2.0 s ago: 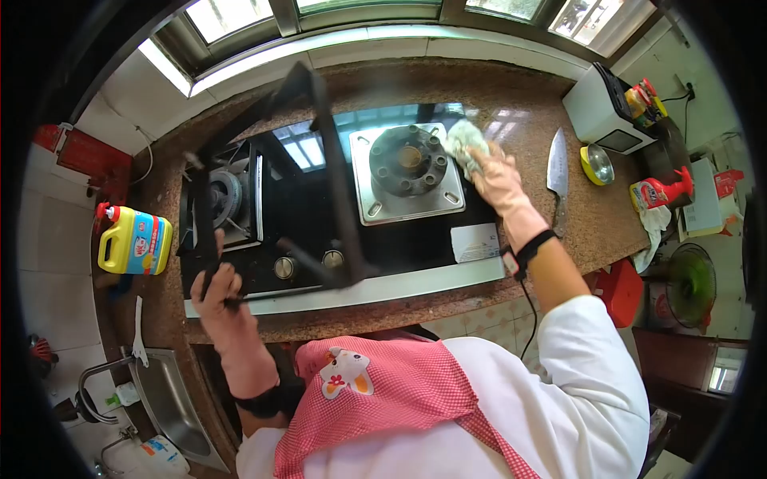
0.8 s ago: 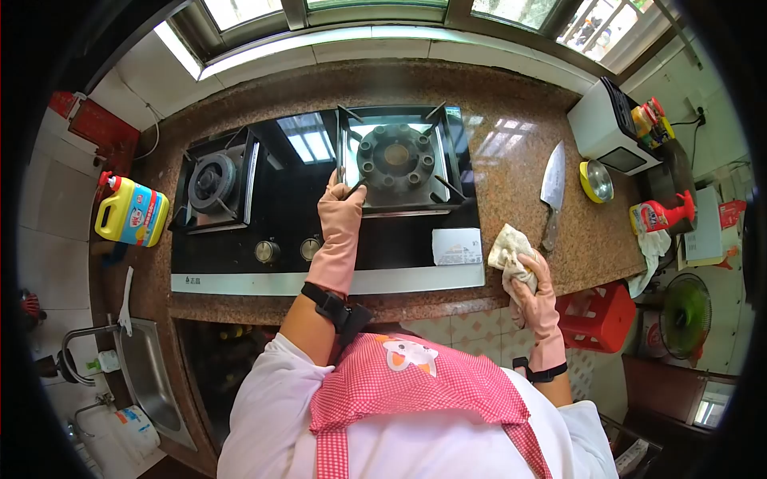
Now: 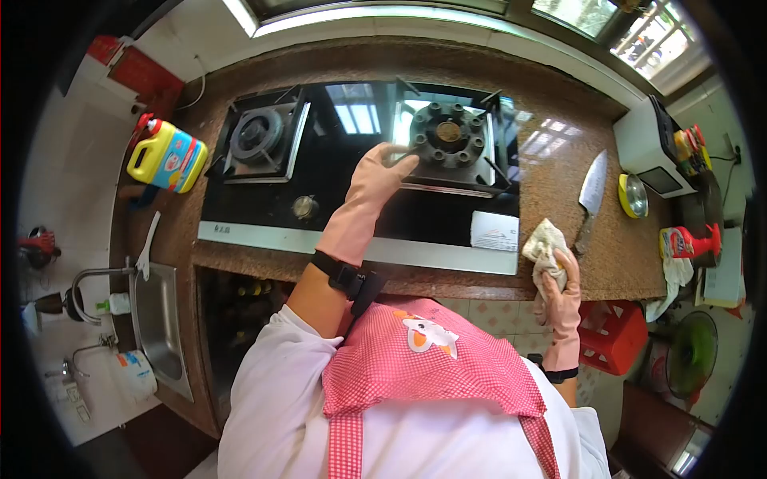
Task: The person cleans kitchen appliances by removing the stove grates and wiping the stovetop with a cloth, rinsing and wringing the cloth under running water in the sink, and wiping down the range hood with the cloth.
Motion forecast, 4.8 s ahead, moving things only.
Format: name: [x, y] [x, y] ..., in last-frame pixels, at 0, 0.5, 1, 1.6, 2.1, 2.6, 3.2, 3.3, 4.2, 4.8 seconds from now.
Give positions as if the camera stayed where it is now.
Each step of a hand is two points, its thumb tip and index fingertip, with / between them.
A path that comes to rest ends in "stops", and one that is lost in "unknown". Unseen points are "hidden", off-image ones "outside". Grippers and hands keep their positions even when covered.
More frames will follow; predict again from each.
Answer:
black square stove grate: [256, 133] [256, 133] [255, 135] [258, 117] [186, 165] [142, 227] [141, 231] [142, 230] [138, 257] [137, 282]
beige cleaning cloth: [546, 253] [532, 269] [423, 249] [332, 223] [277, 168] [275, 165] [276, 167] [284, 168] [296, 155] [301, 98]
left hand: [412, 159]/[402, 155] [244, 164]/[228, 157] [235, 166]/[212, 152] [213, 144]/[213, 154] [147, 217]/[149, 220] [128, 279]/[136, 287] [127, 281]/[134, 291] [127, 280]/[134, 291] [130, 305]/[137, 312] [131, 321]/[137, 328]
right hand: [548, 277]/[556, 255] [547, 273]/[552, 250] [439, 272]/[454, 234] [341, 250]/[354, 207] [274, 175]/[265, 158] [279, 183]/[270, 170] [263, 158]/[276, 168] [269, 165]/[282, 164] [280, 149]/[289, 131] [284, 88]/[298, 82]

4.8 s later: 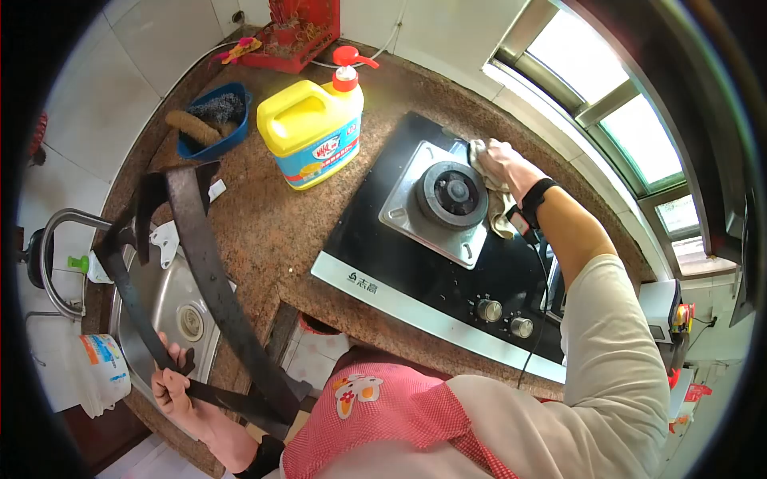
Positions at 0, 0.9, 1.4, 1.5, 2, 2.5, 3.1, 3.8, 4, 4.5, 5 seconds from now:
black square stove grate: [186, 305] [166, 300] [179, 291] [178, 294] [172, 303] [168, 322] [170, 340] [166, 321] [165, 325] [165, 333] [176, 357]
beige cleaning cloth: [489, 174] [429, 119] [529, 176] [518, 165] [470, 135] [415, 131] [338, 132] [324, 160] [343, 144] [281, 264] [284, 294]
left hand: [166, 371]/[178, 385] [155, 373]/[164, 374] [160, 361]/[173, 375] [157, 361]/[168, 358] [160, 373]/[172, 375] [161, 387]/[173, 394] [164, 407]/[179, 418] [156, 398]/[168, 405] [155, 396]/[169, 406] [161, 409]/[173, 413] [174, 431]/[192, 441]
right hand: [482, 153]/[489, 152] [421, 127]/[424, 103] [526, 180]/[523, 170] [514, 170]/[509, 157] [466, 144]/[461, 124] [358, 121]/[345, 106] [326, 132]/[327, 114] [339, 169]/[321, 156] [354, 146]/[348, 135] [304, 276]/[283, 260] [302, 300]/[288, 290]

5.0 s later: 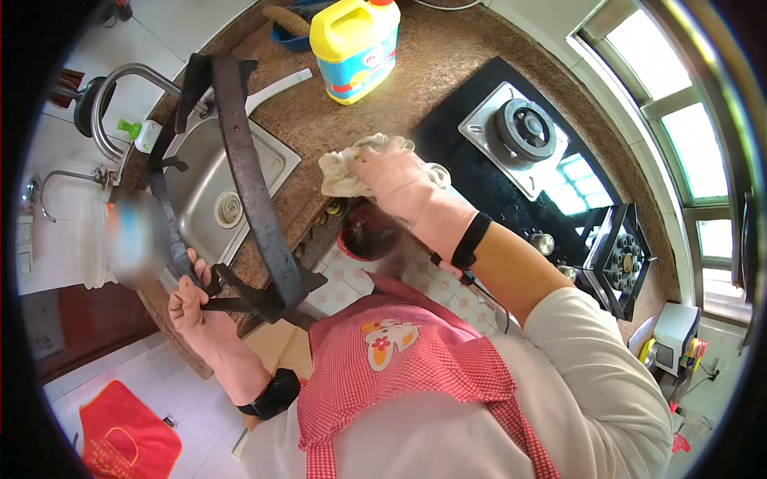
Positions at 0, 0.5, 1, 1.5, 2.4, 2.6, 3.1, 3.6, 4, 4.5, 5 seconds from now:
black square stove grate: [218, 198] [231, 270] [220, 248] [213, 220] [225, 189] [229, 195] [231, 200] [263, 185] [317, 179] [333, 178] [357, 166]
beige cleaning cloth: [354, 168] [405, 131] [390, 161] [347, 160] [418, 168] [490, 199] [420, 208] [505, 259] [561, 232] [541, 270] [518, 309]
left hand: [180, 283]/[196, 301] [203, 352]/[225, 365] [189, 330]/[203, 347] [172, 299]/[186, 320] [174, 266]/[182, 285] [172, 268]/[179, 287] [176, 273]/[182, 291] [193, 254]/[202, 275] [230, 234]/[233, 260] [241, 228]/[241, 255] [259, 211]/[260, 241]
right hand: [371, 177]/[358, 166] [404, 140]/[417, 98] [398, 180]/[389, 155] [365, 185]/[349, 160] [420, 187]/[432, 157] [489, 195]/[511, 164] [413, 238]/[423, 192] [495, 287]/[521, 249] [560, 242]/[571, 219] [555, 253]/[573, 256] [535, 292]/[543, 293]

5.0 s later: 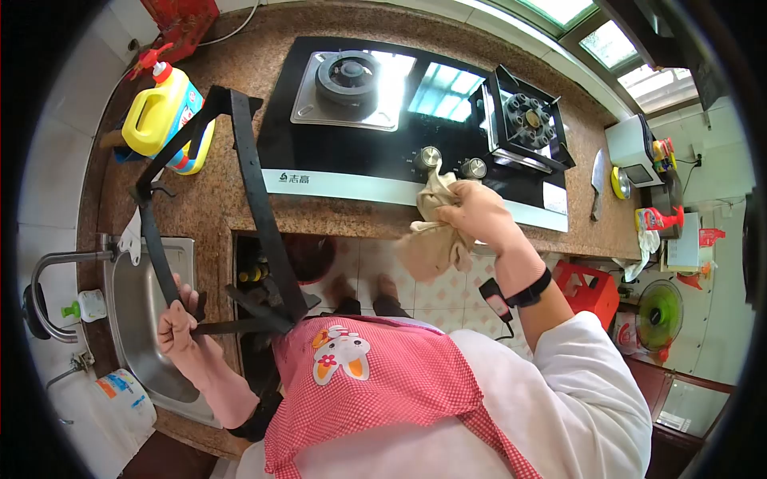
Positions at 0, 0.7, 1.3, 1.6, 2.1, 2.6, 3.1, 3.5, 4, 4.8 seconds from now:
black square stove grate: [213, 218] [198, 248] [198, 249] [201, 259] [193, 244] [223, 230] [246, 227] [240, 221] [245, 213] [253, 217]
beige cleaning cloth: [436, 230] [403, 116] [377, 110] [378, 119] [363, 150] [440, 190] [473, 217] [518, 215] [457, 158] [407, 146]
left hand: [169, 303]/[187, 325] [174, 332]/[187, 352] [167, 337]/[184, 355] [174, 344]/[189, 363] [161, 331]/[178, 349] [180, 315]/[192, 336] [191, 302]/[203, 324] [189, 296]/[200, 318] [194, 288]/[203, 311] [201, 287]/[210, 310]
right hand: [437, 205]/[452, 200] [386, 144]/[392, 136] [371, 152]/[402, 102] [376, 167]/[384, 154] [357, 177]/[360, 146] [437, 210]/[438, 185] [472, 214]/[469, 193] [522, 200]/[515, 177] [462, 172]/[462, 140] [419, 140]/[413, 142]

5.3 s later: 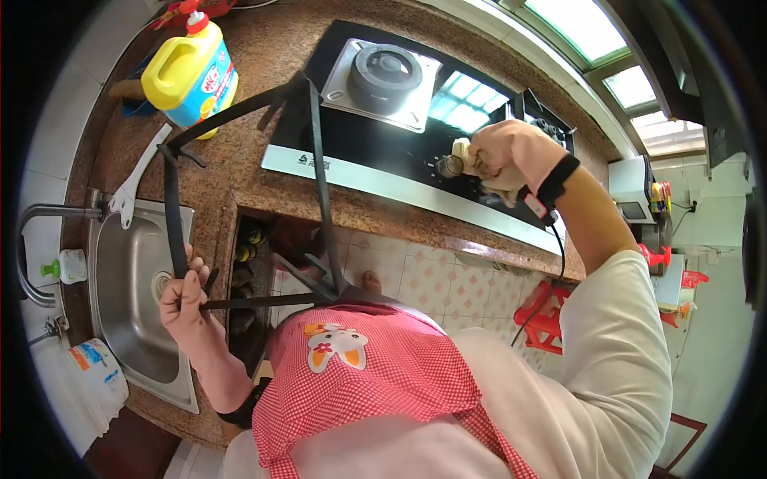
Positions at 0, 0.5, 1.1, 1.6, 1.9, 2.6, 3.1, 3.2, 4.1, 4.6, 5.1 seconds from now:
black square stove grate: [252, 201] [238, 211] [199, 236] [211, 227] [221, 230] [217, 199] [350, 94] [370, 76] [386, 70] stops
beige cleaning cloth: [485, 168] [409, 147] [337, 150] [327, 195] [339, 112] [315, 162] [496, 248] [511, 251] [513, 250] [511, 250] [544, 252]
left hand: [187, 274]/[195, 299] [180, 286]/[188, 311] [153, 316]/[169, 339] [157, 309]/[170, 334] [167, 307]/[176, 328] [161, 280]/[166, 302] [280, 114]/[269, 134] [311, 93]/[299, 116] [352, 72]/[342, 85] [352, 73]/[340, 86] [332, 105]/[304, 90]
right hand: [495, 172]/[478, 154] [434, 157]/[424, 151] [334, 142]/[320, 121] [339, 196]/[328, 195] [340, 128]/[336, 110] [325, 175]/[322, 161] [499, 267]/[500, 248] [511, 269]/[515, 251] [514, 263]/[519, 249] [514, 262]/[519, 248] [552, 256]/[555, 234]

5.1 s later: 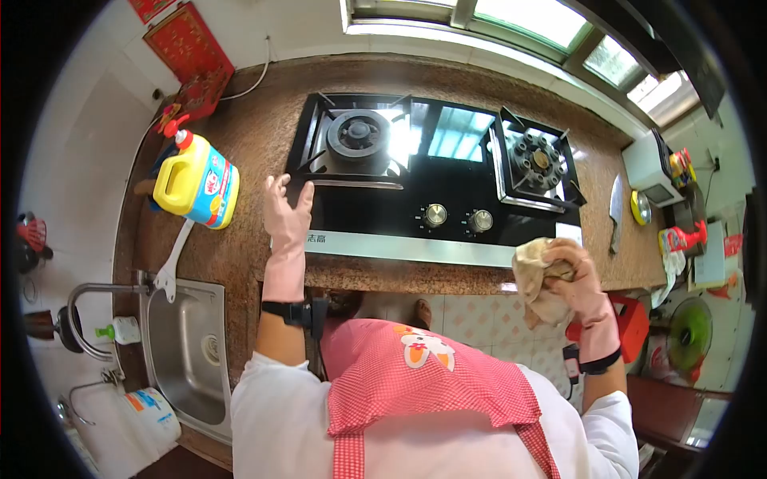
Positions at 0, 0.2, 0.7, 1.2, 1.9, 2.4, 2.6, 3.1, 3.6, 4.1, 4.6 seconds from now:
beige cleaning cloth: [539, 281] [532, 158] [372, 100] [369, 99] [453, 113] [382, 234] [437, 255] [523, 228] [585, 244] [564, 240] [518, 236]
left hand: [311, 187]/[286, 178] [310, 225]/[284, 216] [315, 229]/[290, 215] unknown
right hand: [551, 283]/[547, 260] [542, 156]/[537, 117] [370, 102]/[355, 85] [368, 103]/[361, 91] [454, 101]/[459, 81] [393, 255]/[386, 230] [450, 272]/[447, 251] [503, 263]/[507, 241] [583, 243]/[589, 233] [547, 260]/[569, 237] [516, 265]/[515, 241]

